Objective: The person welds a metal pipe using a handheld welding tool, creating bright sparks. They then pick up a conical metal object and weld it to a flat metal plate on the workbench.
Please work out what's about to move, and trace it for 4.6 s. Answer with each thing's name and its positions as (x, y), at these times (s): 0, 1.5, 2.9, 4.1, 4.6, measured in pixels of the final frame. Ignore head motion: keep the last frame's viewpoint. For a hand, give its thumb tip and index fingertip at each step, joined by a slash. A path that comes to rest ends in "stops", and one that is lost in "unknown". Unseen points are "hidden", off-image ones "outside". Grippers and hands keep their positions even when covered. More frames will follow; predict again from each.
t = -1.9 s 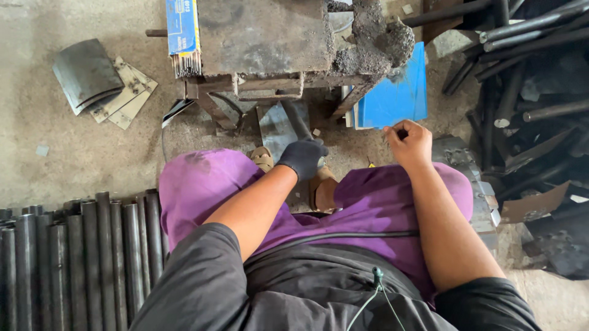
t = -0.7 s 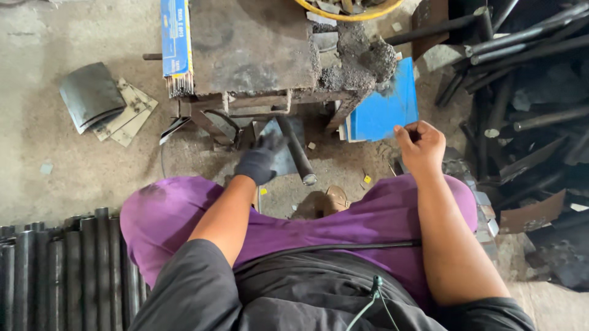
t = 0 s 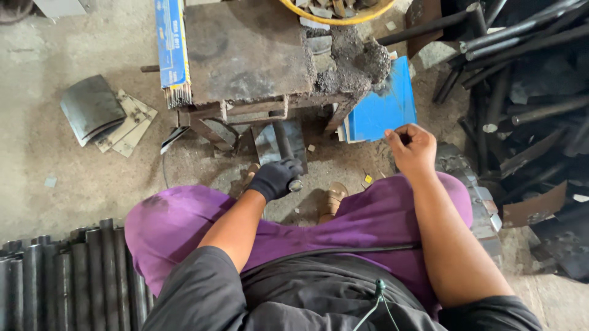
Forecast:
metal pipe with square plate attached: (283, 145) (280, 137) hidden (290, 106) (293, 110)
right hand: (389, 132)/(394, 138) (379, 131)/(386, 135) (415, 121)/(414, 127) (349, 123)/(355, 115) (340, 123)/(345, 115)

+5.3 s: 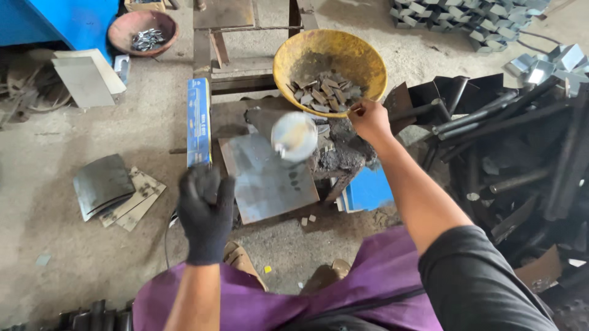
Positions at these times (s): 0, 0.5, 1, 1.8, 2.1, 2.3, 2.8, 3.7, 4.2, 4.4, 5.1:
small flat metal piece: hidden hidden (357, 100) (310, 220) (268, 205) (275, 202) (278, 206) (264, 202) (253, 162) (253, 144) (252, 134)
welding electrode holder with rod: hidden hidden hidden hidden hidden hidden (496, 191) (369, 170) (387, 174) (375, 181) (352, 187)
left hand: (234, 183)/(205, 168) (243, 222)/(245, 231) (240, 211)/(227, 207) (303, 230)/(302, 221) (272, 214)/(269, 212) (278, 213)/(274, 207) (280, 214)/(280, 211) (267, 211)/(265, 210) (256, 171)/(253, 170) (254, 152)/(251, 152) (257, 142)/(256, 143)
right hand: (350, 114)/(354, 111) (346, 106)/(350, 101) (358, 104)/(359, 96) (375, 217)/(380, 209) (464, 247)/(474, 258) (451, 253)/(433, 261) (511, 189)/(499, 182) (352, 190)/(379, 159) (369, 190)/(384, 165) (373, 181)/(368, 172) (359, 175)/(347, 177)

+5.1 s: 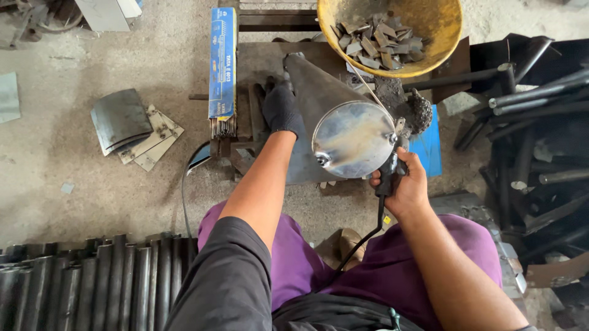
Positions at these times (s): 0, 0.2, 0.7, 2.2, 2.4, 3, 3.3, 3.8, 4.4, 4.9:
small flat metal piece: (287, 78) (288, 77) (286, 78) hidden hidden hidden hidden (292, 86) (296, 88) (295, 90)
welding electrode holder with rod: (391, 161) (391, 160) (389, 161) (378, 156) (380, 159) (380, 161) (380, 161) (393, 169) (367, 170) (364, 168)
right hand: (403, 150)/(387, 149) (402, 151)/(386, 150) (404, 147)/(384, 149) (383, 158)/(374, 155) (385, 160)/(376, 151) (380, 170)/(373, 154) (382, 170)/(372, 164) (395, 165)/(389, 162) (366, 171)/(362, 163) (362, 170)/(356, 161)

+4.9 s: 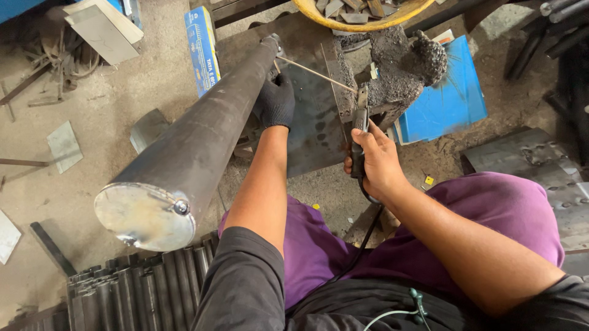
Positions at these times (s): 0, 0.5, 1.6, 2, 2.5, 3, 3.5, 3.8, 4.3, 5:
welding electrode holder with rod: (360, 129) (351, 124) (357, 122) (354, 124) (356, 121) (348, 123) (348, 125) (349, 124) (365, 123) (359, 135)
left hand: (280, 73)/(276, 77) (274, 77)/(271, 78) (277, 81)/(268, 79) (276, 81)/(268, 78) (278, 80)/(267, 78) (276, 84)/(268, 84) (274, 82)/(267, 78) stops
right hand: (356, 132)/(351, 123) (331, 149)/(355, 108) (348, 140)/(351, 116) (335, 149)/(347, 125) (333, 145)/(361, 105) (327, 151)/(348, 109) (327, 153)/(353, 108) (329, 150)/(351, 108) (361, 128)/(359, 113) (360, 133)/(356, 137)

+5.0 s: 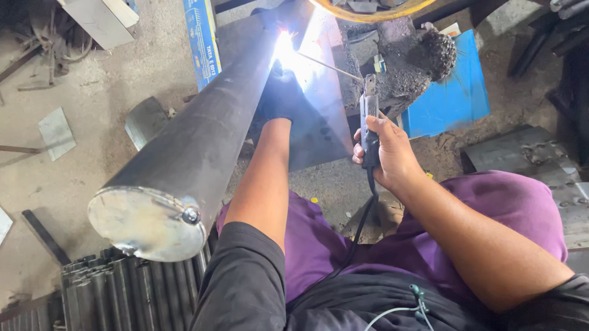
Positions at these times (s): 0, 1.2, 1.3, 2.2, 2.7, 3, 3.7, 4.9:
metal pipe with square plate attached: (221, 112) (221, 112) (221, 112) (221, 112) (221, 112) (262, 64) (241, 75) (224, 69)
welding electrode holder with rod: (370, 120) (375, 107) (389, 101) (406, 87) (393, 84) (380, 83) (359, 89) (367, 83)
left hand: (282, 62)/(271, 60) (279, 62)/(269, 61) (278, 62)/(267, 60) (274, 67)/(261, 57) (266, 66)/(255, 45) (269, 84)/(258, 58) (273, 79)/(255, 53) (269, 68)/(252, 53)
right hand: (371, 118)/(366, 122) (378, 107)/(369, 107) (390, 99)/(383, 100) (393, 108)/(408, 76) (373, 115)/(405, 74) (362, 117)/(392, 73) (345, 120)/(373, 79) (351, 110)/(378, 73)

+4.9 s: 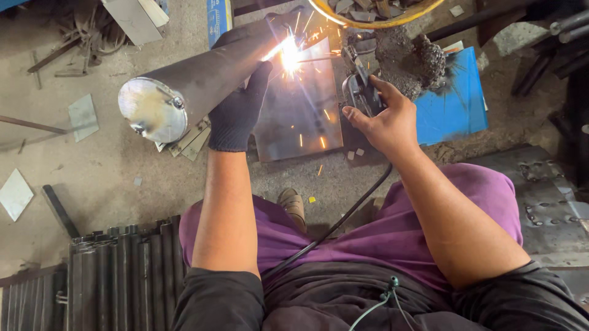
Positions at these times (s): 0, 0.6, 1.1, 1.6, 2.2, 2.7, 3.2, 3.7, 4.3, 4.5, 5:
metal pipe with square plate attached: (230, 66) (226, 67) (228, 64) (227, 63) (223, 63) stops
welding electrode holder with rod: (363, 87) (362, 83) (363, 84) (361, 83) (358, 85) (355, 85) (355, 86) (357, 82) (351, 86) (352, 87) (363, 81)
left hand: (270, 67)/(256, 53) (265, 65)/(247, 46) (267, 64)/(251, 47) (268, 63)/(253, 48) (264, 65)/(246, 50) (264, 65)/(245, 48) (262, 64)/(249, 51) (264, 66)/(245, 52) (261, 63)/(246, 51) (261, 64)/(247, 52) (265, 65)/(241, 50)

